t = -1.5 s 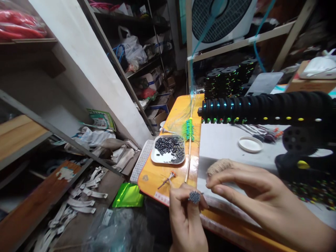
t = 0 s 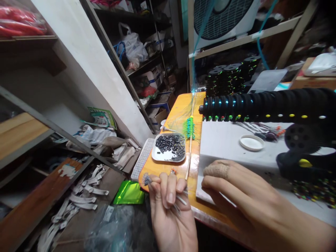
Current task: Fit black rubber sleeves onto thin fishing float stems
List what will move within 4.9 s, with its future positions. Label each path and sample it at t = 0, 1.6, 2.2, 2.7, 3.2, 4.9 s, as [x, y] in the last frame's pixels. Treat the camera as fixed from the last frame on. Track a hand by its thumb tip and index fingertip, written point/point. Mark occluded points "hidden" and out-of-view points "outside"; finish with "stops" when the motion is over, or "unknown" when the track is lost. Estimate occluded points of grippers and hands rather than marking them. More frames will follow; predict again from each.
bundle of grey rubber stoppers on thin wires: [148, 180] [146, 211] [147, 211] [180, 181] [146, 179] hidden
left hand: [160, 180]/[158, 190] [157, 209]/[170, 219] [154, 209]/[166, 219] [188, 183]/[197, 189] [158, 176]/[164, 195] [168, 158]/[170, 161]
right hand: [211, 190]/[200, 191] [212, 200]/[198, 203] [225, 193]/[204, 194] [217, 199]/[206, 204] [213, 194]/[206, 204] [210, 174]/[201, 175]

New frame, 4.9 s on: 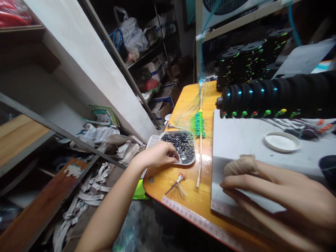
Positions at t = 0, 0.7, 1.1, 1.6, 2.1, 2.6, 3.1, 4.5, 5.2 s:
bundle of grey rubber stoppers on thin wires: hidden [167, 146] [190, 183] [190, 187] [190, 188] [190, 187] [190, 187] [184, 195] [185, 221]
left hand: [175, 160]/[177, 163] [180, 154]/[179, 154] [231, 200]/[209, 202] [220, 199]/[208, 200] [226, 201]/[209, 201] [226, 201]/[207, 202] [226, 203]/[210, 203] [227, 211]/[208, 213] [222, 225]/[219, 229]
right hand: [235, 190]/[222, 191] [244, 184]/[245, 195] [249, 204]/[253, 218] [248, 205]/[251, 224] [250, 208]/[254, 227] [247, 212]/[254, 230] [247, 210]/[253, 230] [258, 233]/outside [241, 224]/[235, 231]

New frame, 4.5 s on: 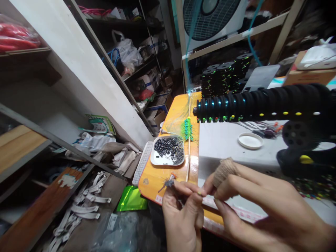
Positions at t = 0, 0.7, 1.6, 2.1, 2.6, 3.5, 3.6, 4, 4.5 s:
bundle of grey rubber stoppers on thin wires: [170, 183] [168, 200] [177, 197] [168, 192] [155, 198] [185, 185] [176, 188] [168, 195] [171, 185]
left hand: [198, 189]/[189, 197] [192, 198]/[193, 204] [191, 199]/[192, 202] [183, 202]/[183, 203] [175, 189]/[178, 189] [194, 188]/[196, 186] [184, 191]/[191, 194] [175, 195]/[185, 205] [180, 189]/[187, 195]
right hand: [217, 201]/[222, 213] [206, 197]/[202, 202] [207, 142]/[196, 148] [207, 137]/[192, 140] [207, 207]/[198, 211] [202, 184]/[201, 195] [202, 187]/[200, 198] [202, 193]/[200, 201] [204, 187]/[198, 197]

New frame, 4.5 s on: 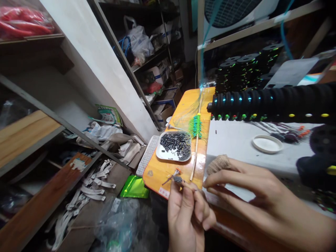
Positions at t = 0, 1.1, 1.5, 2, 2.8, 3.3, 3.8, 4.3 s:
bundle of grey rubber stoppers on thin wires: [178, 180] [177, 182] [135, 177] [168, 170] [185, 188] [186, 191] [173, 188] [175, 187]
bundle of orange rubber stoppers on thin wires: [173, 176] [173, 176] [173, 176] [177, 173] [200, 189] [201, 193] [182, 189] [184, 190]
left hand: [187, 185]/[193, 192] [189, 186]/[190, 185] [153, 168]/[153, 174] [178, 176]/[177, 180] [208, 190]/[202, 185] [207, 191]/[204, 191] [191, 188]/[196, 203] [193, 189]/[198, 204]
right hand: [213, 186]/[207, 196] [213, 195]/[205, 199] [221, 183]/[217, 191] [213, 184]/[206, 192] [213, 186]/[211, 195] [211, 188]/[208, 197] [210, 183]/[208, 192] [210, 183]/[207, 194]

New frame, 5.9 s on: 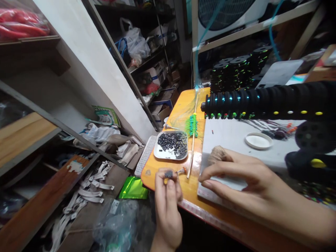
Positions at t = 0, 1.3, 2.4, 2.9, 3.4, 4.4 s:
bundle of grey rubber stoppers on thin wires: [169, 174] [170, 187] [145, 205] hidden hidden [181, 184]
left hand: [172, 176]/[176, 176] [183, 189]/[188, 197] [157, 199]/[166, 200] unknown
right hand: [206, 175]/[202, 185] [205, 196]/[199, 195] [207, 191]/[201, 198] [219, 195]/[197, 197] [219, 172]/[204, 180] [209, 180]/[204, 190]

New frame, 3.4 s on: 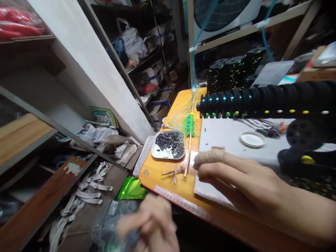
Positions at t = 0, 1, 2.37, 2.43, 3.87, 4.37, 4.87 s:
bundle of grey rubber stoppers on thin wires: hidden [178, 184] [175, 198] [176, 197] hidden hidden [166, 169]
left hand: [159, 205]/[160, 215] [188, 186]/[192, 188] [181, 193]/[190, 202] [183, 192]/[191, 200] unknown
right hand: [213, 171]/[199, 179] [204, 179]/[199, 189] [200, 186]/[194, 194] [200, 188]/[194, 195] [212, 172]/[195, 176] [205, 174]/[199, 184] [208, 178]/[207, 192]

